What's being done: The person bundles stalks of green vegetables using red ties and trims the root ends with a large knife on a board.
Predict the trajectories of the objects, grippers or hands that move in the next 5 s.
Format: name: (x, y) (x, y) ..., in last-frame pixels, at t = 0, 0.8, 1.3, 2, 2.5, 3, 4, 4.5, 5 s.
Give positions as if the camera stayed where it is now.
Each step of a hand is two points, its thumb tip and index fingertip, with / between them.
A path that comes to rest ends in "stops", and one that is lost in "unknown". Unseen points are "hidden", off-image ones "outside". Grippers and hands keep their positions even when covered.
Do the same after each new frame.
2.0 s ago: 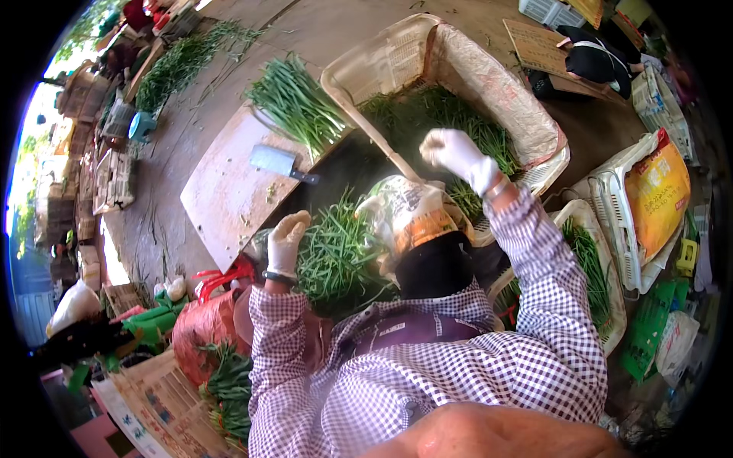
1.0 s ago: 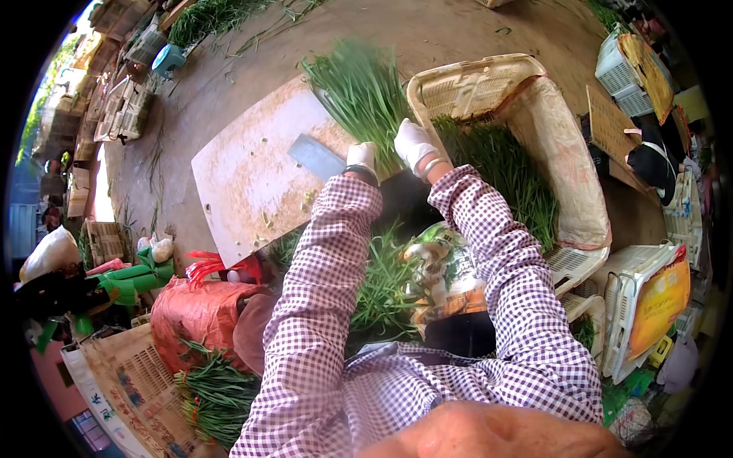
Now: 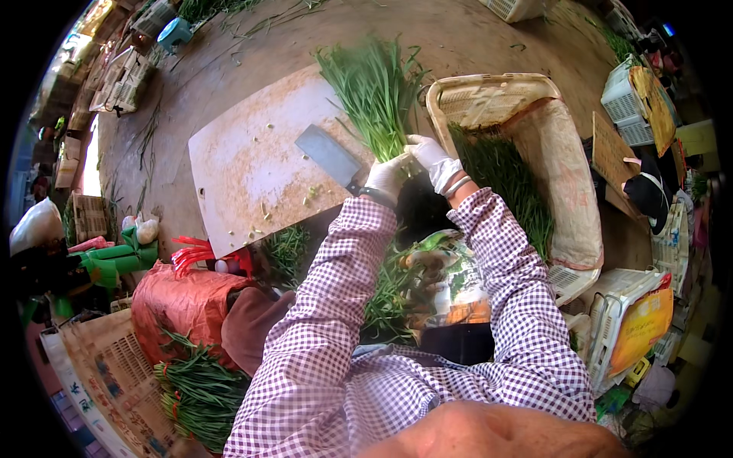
bunch of green stalks with pale trimmed ends: (373, 101) (372, 108) (350, 114) (366, 124) (373, 123) (377, 151) (277, 254) (309, 223) (333, 223)
left hand: (407, 153)/(404, 145) (420, 164)/(410, 151) (366, 163)/(368, 157) (392, 181)/(392, 165) (404, 180)/(403, 176) (424, 224)/(423, 211) (342, 267)/(348, 251) (202, 310)/(195, 295) (195, 330)/(188, 321)
right hand: (403, 146)/(396, 143) (404, 125)/(406, 127) (430, 207)/(434, 209) (411, 154)/(413, 159) (403, 157)/(406, 167) (399, 183)/(388, 189) (366, 317)/(357, 283) (395, 306)/(394, 287) (402, 289)/(402, 279)

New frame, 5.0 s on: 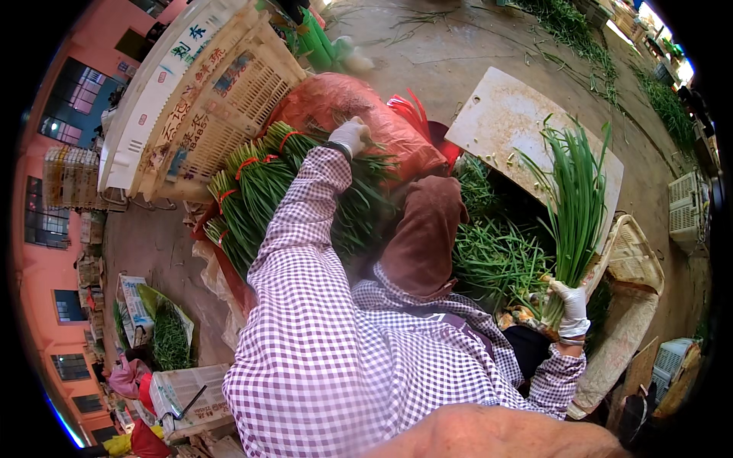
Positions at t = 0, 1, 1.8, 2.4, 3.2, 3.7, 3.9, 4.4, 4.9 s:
bunch of green stalks with pale trimmed ends: (575, 212) (555, 222) (556, 233) (554, 233) (552, 230) (563, 235) (576, 244) (585, 223) (580, 212)
left hand: (361, 146)/(367, 135) (506, 254)/(522, 253) (510, 248)/(527, 246) (513, 256)/(520, 237) (512, 246)/(512, 237) (493, 175)/(492, 174) (477, 281)/(493, 266) (423, 117)/(423, 114) (403, 110)/(401, 115)
right hand: (553, 282)/(555, 278) (538, 254)/(531, 251) (534, 257)/(526, 254) (526, 261)/(519, 253) (521, 263)/(521, 246) (532, 277)/(529, 260) (548, 277)/(543, 264) (556, 275)/(553, 265) (555, 269)/(553, 257)

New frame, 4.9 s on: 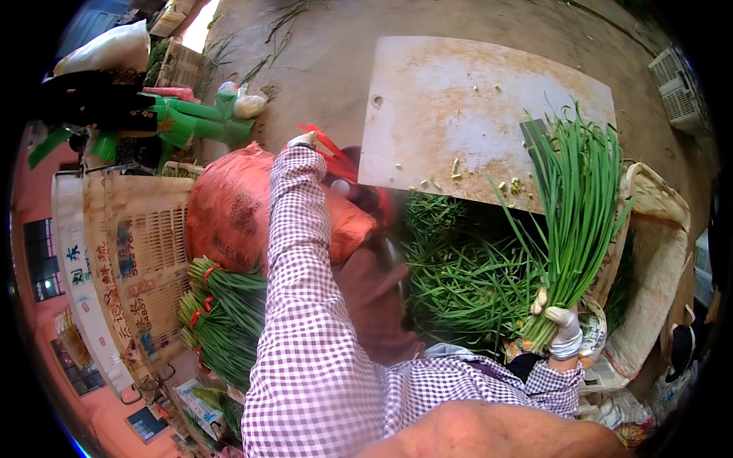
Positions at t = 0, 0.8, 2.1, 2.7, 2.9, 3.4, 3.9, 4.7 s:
bunch of green stalks with pale trimmed ends: (573, 223) (491, 270) (402, 129) (426, 127) (426, 127) (419, 124) (415, 126) (412, 129)
red tie strip: (321, 137) (355, 91) (450, 95) stops
left hand: (311, 142)/(312, 147) (352, 117)/(349, 111) (437, 186)/(437, 178) (385, 155)/(373, 134) (428, 172)/(422, 120) (447, 165)/(456, 104) stops
right hand: (549, 313)/(547, 286) (577, 259)/(568, 245) (465, 129)/(444, 104) (579, 233)/(581, 220) (570, 221)/(573, 209) (500, 162)/(503, 154) (489, 154)/(492, 148) (493, 140)/(493, 124)

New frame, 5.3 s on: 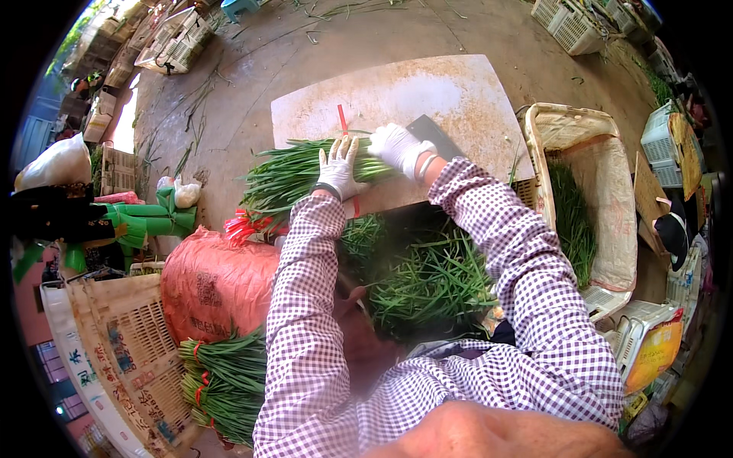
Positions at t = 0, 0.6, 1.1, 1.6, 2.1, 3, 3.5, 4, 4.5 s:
leafy bunch of long green stalks: hidden hidden hidden (524, 176) (522, 171) (553, 185) (541, 171) (492, 141) (521, 146)
right hand: (385, 149)/(383, 147) (588, 231)/(589, 232) (559, 244)/(565, 235) (504, 185)/(526, 183) (512, 187)/(522, 183) (554, 201)/(551, 189) (566, 201)/(557, 179) (490, 139)/(473, 132) (523, 178)/(521, 171)

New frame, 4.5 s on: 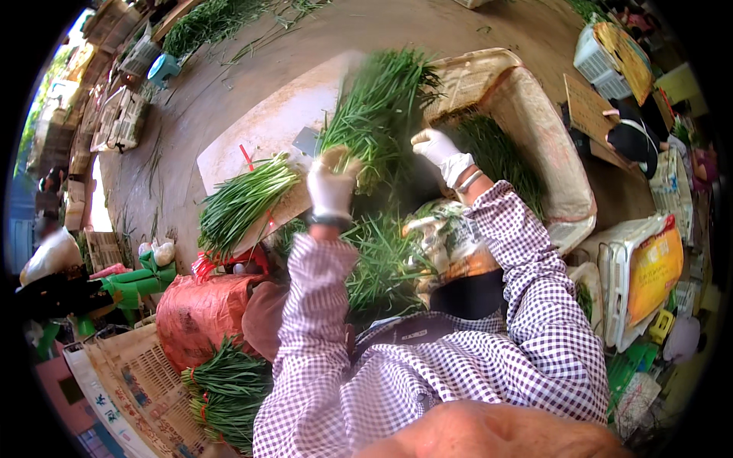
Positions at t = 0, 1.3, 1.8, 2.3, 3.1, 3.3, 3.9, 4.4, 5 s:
leafy bunch of long green stalks: (376, 120) (378, 109) (379, 106) (366, 114) (364, 110) (361, 115) (327, 112) (287, 96) (345, 137)
smaller bunch of long green stalks: hidden hidden hidden hidden hidden hidden (383, 115) (409, 109) (540, 174)
left hand: (361, 162)/(343, 149) (365, 153)/(371, 158) (354, 159)/(357, 161) (362, 167)/(359, 162) (355, 163)/(356, 163) (363, 167)/(359, 165) (312, 159)/(311, 156) (299, 164)/(297, 168) (339, 184)/(340, 185)
right hand: (410, 145)/(408, 140) (374, 151)/(377, 154) (373, 152)/(386, 157) (379, 160)/(401, 147) (364, 162)/(373, 157) (363, 164)/(382, 151) (378, 158)/(391, 150) (419, 143)/(417, 146) (512, 206)/(506, 206)

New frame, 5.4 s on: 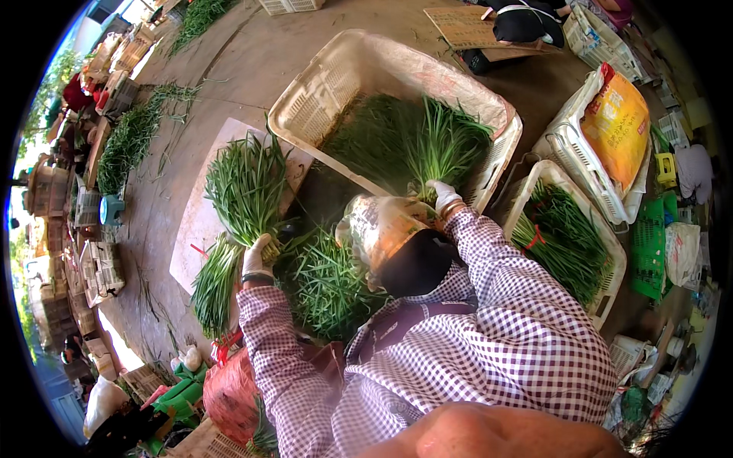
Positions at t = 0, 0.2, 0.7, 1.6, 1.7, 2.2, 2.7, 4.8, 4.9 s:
leafy bunch of long green stalks: (247, 192) (245, 194) (255, 201) (237, 193) (216, 198) (201, 155) (198, 145) (296, 191) (306, 193)
left hand: (269, 233)/(270, 234) (265, 232)/(267, 232) (286, 247)/(285, 235) (300, 268)/(255, 241) (278, 250)/(237, 224) (229, 166)/(214, 153) (198, 148)/(207, 134) (301, 257)/(303, 247) (291, 258)/(296, 240)
right hand: (429, 195)/(433, 184) (433, 183)/(436, 185) (295, 224)/(302, 214) (281, 259)/(266, 239) (267, 261)/(247, 236) (218, 174)/(203, 155) (209, 175)/(194, 158) (283, 83)/(278, 90) (302, 81)/(301, 85)

